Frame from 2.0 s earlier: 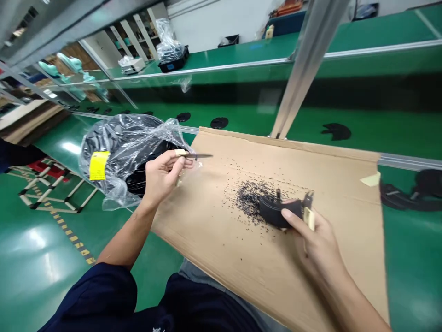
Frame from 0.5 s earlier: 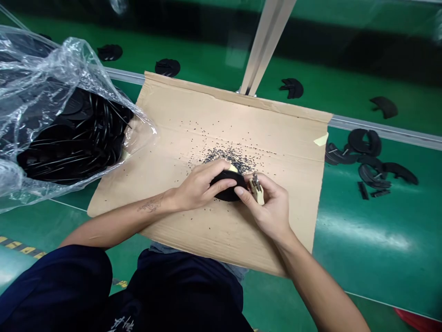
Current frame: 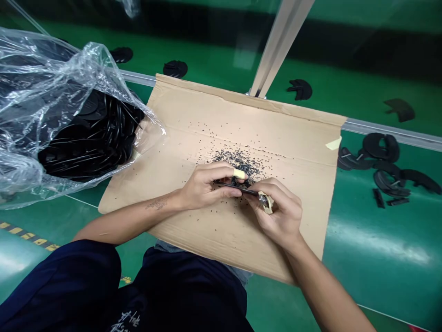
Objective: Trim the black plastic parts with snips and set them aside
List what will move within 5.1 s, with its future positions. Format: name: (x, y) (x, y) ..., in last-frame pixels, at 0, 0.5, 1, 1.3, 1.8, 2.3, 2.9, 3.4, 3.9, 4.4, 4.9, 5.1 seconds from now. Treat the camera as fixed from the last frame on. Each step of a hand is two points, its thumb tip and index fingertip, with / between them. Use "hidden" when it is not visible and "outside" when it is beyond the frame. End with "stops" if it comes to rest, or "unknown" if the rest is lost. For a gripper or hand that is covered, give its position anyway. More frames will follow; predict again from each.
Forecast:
snips with cream taped handles: (265, 201) (261, 203) (258, 202) (263, 203) (257, 192) (254, 194) (256, 187) (247, 203) (261, 189) (260, 192) stops
curved black plastic part: (238, 190) (237, 193) (235, 193) (238, 194) (231, 186) (232, 192) (230, 181) (234, 188) (240, 191) (240, 196) stops
left hand: (244, 194)/(246, 179) (242, 197)/(246, 187) (241, 196)/(244, 188) (243, 201)/(250, 187) (241, 193)/(242, 181) (242, 197)/(243, 188) (240, 186)/(242, 176) (232, 179)/(239, 179) (230, 183)/(244, 179) (232, 187)/(245, 186) (233, 188)/(245, 185) (235, 190)/(246, 184)
right hand: (247, 193)/(245, 191) (247, 195)/(242, 194) (245, 195)/(241, 194) (244, 195)/(244, 196) (254, 187)/(247, 180) (258, 186)/(250, 182) (256, 185)/(249, 176) (253, 190)/(244, 190) (264, 184)/(252, 179) stops

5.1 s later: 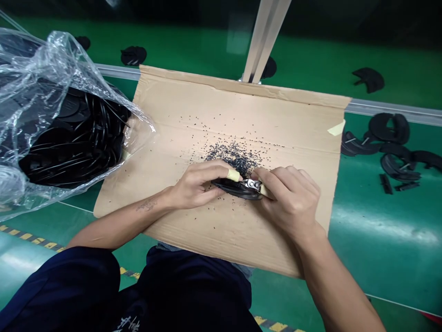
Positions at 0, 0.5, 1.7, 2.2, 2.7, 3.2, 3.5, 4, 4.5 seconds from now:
snips with cream taped handles: (256, 186) (259, 186) (263, 175) (263, 187) (274, 187) (275, 184) (285, 175) (275, 180) (271, 180)
curved black plastic part: (238, 191) (235, 188) (189, 57) stops
flat black oval plastic piece: (229, 185) (226, 183) (186, 59) stops
curved black plastic part: (269, 67) (269, 67) hidden (242, 114) (250, 175) (258, 171) (264, 174) (252, 180) (245, 175)
flat black oval plastic piece: hidden hidden hidden hidden hidden (96, 98) (151, 90) (233, 174) (231, 169)
right hand: (261, 175)/(252, 174) (259, 180)/(247, 178) (274, 174)/(266, 174) (262, 178)/(259, 162) (249, 179)/(252, 173) (253, 177)/(257, 172) (259, 170)/(263, 175) (248, 178)/(251, 173) (243, 177)/(248, 173)

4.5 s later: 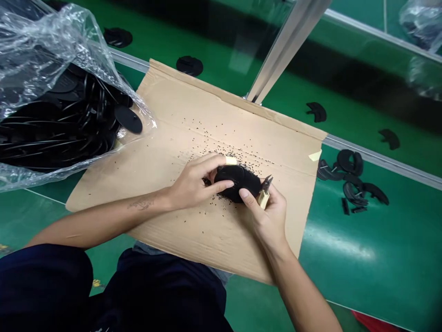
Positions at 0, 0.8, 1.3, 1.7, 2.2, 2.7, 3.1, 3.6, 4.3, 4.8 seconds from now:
snips with cream taped handles: (264, 192) (257, 200) (256, 203) (251, 205) (256, 205) (258, 214) (261, 211) (254, 189) (248, 192) (255, 194)
curved black plastic part: (243, 184) (236, 190) (234, 192) (231, 195) (231, 194) (223, 205) (234, 196) (226, 182) (225, 186) (227, 189)
flat black oval plastic piece: (229, 177) (224, 186) (222, 186) (221, 191) (219, 188) (211, 201) (221, 190) (214, 177) (215, 182) (219, 185)
left hand: (233, 182)/(235, 163) (231, 188)/(238, 183) (238, 197)/(240, 184) (237, 200)/(236, 191) (236, 200)/(239, 188) (235, 202)/(233, 199) (235, 198)/(240, 193) (232, 186)/(236, 175) (232, 192)/(238, 182) (234, 196)/(239, 187)
right hand: (240, 186)/(243, 182) (240, 192)/(242, 186) (235, 195)/(237, 192) (233, 197)/(233, 195) (236, 195)/(237, 193) (235, 204)/(236, 204) (239, 198)/(243, 199) (241, 190)/(245, 172) (245, 189)/(245, 180) (244, 189)/(245, 186)

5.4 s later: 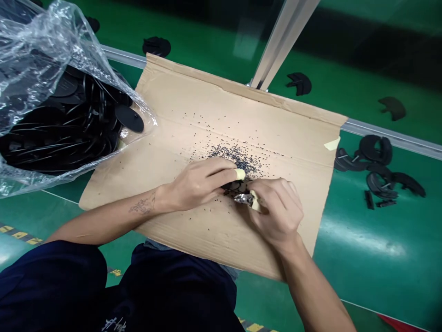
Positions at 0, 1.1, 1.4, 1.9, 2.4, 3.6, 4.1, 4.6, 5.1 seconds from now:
snips with cream taped handles: (247, 199) (254, 190) (252, 191) (251, 194) (259, 180) (243, 186) (254, 189) (265, 196) (275, 185)
curved black plastic part: (235, 187) (234, 192) (233, 191) (233, 193) (229, 176) (209, 56) stops
flat black oval plastic piece: (229, 185) (226, 185) (225, 185) (225, 187) (219, 175) (206, 57) stops
curved black plastic part: (299, 83) (299, 83) (299, 83) (299, 83) (299, 83) (299, 83) outside (265, 226) (280, 217)
flat black oval plastic piece: (129, 118) (129, 118) (129, 118) (129, 118) (129, 118) (129, 118) (129, 118) (129, 118) (148, 116)
left hand: (227, 178)/(238, 179) (233, 187)/(239, 182) (235, 191)/(239, 184) (235, 196)/(239, 185) (234, 184)/(240, 173) (292, 92)/(287, 94) (318, 77)/(327, 73) (240, 192)/(244, 190) (137, 112)/(147, 118)
right hand: (249, 189)/(244, 188) (256, 183)/(249, 178) (256, 184)/(247, 178) (256, 185)/(249, 184) (260, 178)/(256, 170) (252, 189)/(250, 188) (264, 187)/(257, 177) (249, 192)/(253, 179) (255, 178)/(258, 180)

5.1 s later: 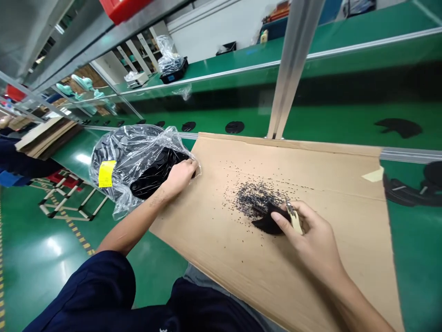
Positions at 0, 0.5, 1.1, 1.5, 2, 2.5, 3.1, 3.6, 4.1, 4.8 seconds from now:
snips with cream taped handles: (294, 216) (299, 209) (291, 215) (290, 215) (288, 219) (284, 228) (281, 230) (287, 223) (281, 229) (279, 221)
curved black plastic part: (271, 219) (271, 220) (266, 222) (267, 221) (264, 221) (260, 219) (258, 224) (257, 217) (250, 232) (255, 215)
flat black oval plastic piece: (194, 168) (256, 197) (253, 209) (253, 208) (250, 209) (246, 209) (242, 214) (243, 205) (238, 223) (243, 207)
left hand: (188, 166)/(193, 169) (244, 191)/(256, 195) (260, 212)/(264, 199) (261, 213)/(259, 202) (261, 214)/(263, 212) (261, 223)/(261, 208) (260, 224)/(260, 216) (243, 201)/(265, 209) (260, 224)/(260, 225) (256, 217)/(262, 208)
right hand: (272, 208)/(278, 212) (278, 206)/(284, 210) (267, 210)/(278, 215) (267, 211)/(278, 215) (266, 213)/(274, 216) (267, 221)/(267, 219) (264, 224)/(264, 223) (264, 218)/(269, 217) (259, 226)/(265, 225) (274, 218)/(267, 211)

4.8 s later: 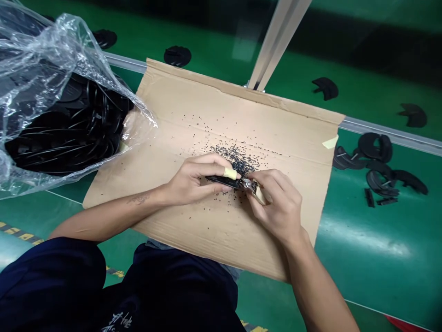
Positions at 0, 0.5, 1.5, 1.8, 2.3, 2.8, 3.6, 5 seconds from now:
snips with cream taped handles: (253, 188) (250, 189) (276, 194) (251, 188) (250, 188) (249, 190) (249, 180) (266, 191)
curved black plastic part: (229, 183) (229, 187) (230, 182) (234, 187) (234, 190) (235, 192) (234, 57) (211, 38)
flat black oval plastic piece: (220, 179) (221, 183) (224, 179) (225, 181) (226, 183) (227, 185) (230, 55) (206, 39)
curved black plastic part: (325, 88) (325, 88) (325, 88) (325, 88) (325, 88) (325, 88) (325, 88) (251, 186)
left hand: (232, 187)/(240, 177) (233, 192)/(241, 182) (217, 171)/(235, 174) (222, 178)/(235, 179) (226, 180)/(238, 180) (227, 183)/(237, 181) (228, 54)/(227, 49) (233, 177)/(235, 169)
right hand: (249, 184)/(243, 178) (257, 183)/(247, 180) (255, 185)/(253, 182) (256, 183)/(246, 176) (256, 182)/(246, 177) (257, 184)/(244, 181) (250, 182)/(253, 179) (252, 184)/(252, 179)

